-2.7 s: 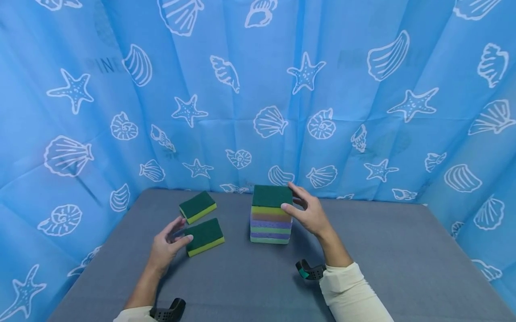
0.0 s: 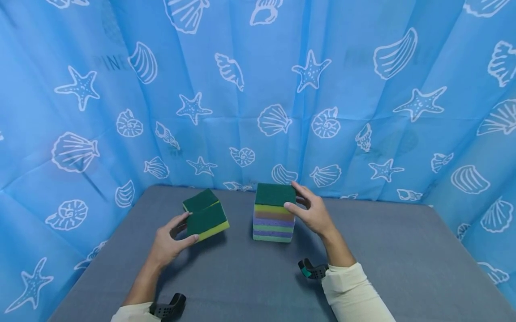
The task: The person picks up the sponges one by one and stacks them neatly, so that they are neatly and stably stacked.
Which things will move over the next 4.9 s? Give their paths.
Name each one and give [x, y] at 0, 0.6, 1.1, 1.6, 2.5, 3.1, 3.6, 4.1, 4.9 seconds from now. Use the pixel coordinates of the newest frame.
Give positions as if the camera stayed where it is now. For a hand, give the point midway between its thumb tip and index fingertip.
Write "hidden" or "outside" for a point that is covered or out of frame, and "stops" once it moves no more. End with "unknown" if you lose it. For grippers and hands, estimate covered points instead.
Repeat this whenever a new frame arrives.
yellow sponge with green top: [208, 222] [215, 207] [224, 197] [238, 190] [261, 183] [273, 185] [276, 188] stops
left hand: [199, 223] [205, 208] [213, 197] [228, 189] [251, 180] [264, 181] [269, 182] stops

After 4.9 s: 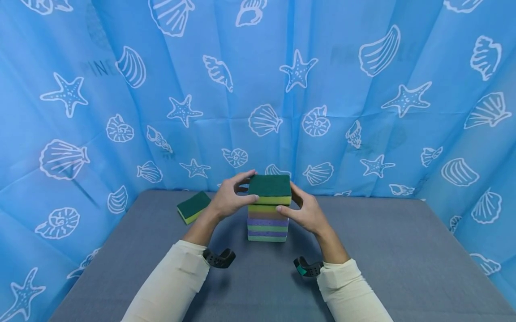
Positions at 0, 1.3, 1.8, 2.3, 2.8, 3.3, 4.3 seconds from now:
left hand: [262, 183] [262, 182] [249, 177] [215, 171] [192, 179] [188, 193] [188, 209]
right hand: [286, 193] [290, 182] unknown

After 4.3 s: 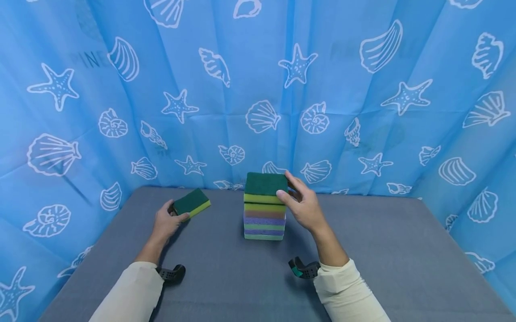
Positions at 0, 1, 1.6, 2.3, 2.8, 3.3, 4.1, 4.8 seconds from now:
yellow sponge with green top: [192, 204] [192, 199] [196, 192] [210, 182] [224, 175] [235, 172] [253, 171] [265, 174]
left hand: [184, 207] [184, 201] [187, 192] [198, 184] [213, 175] [225, 170] [243, 167] [253, 169]

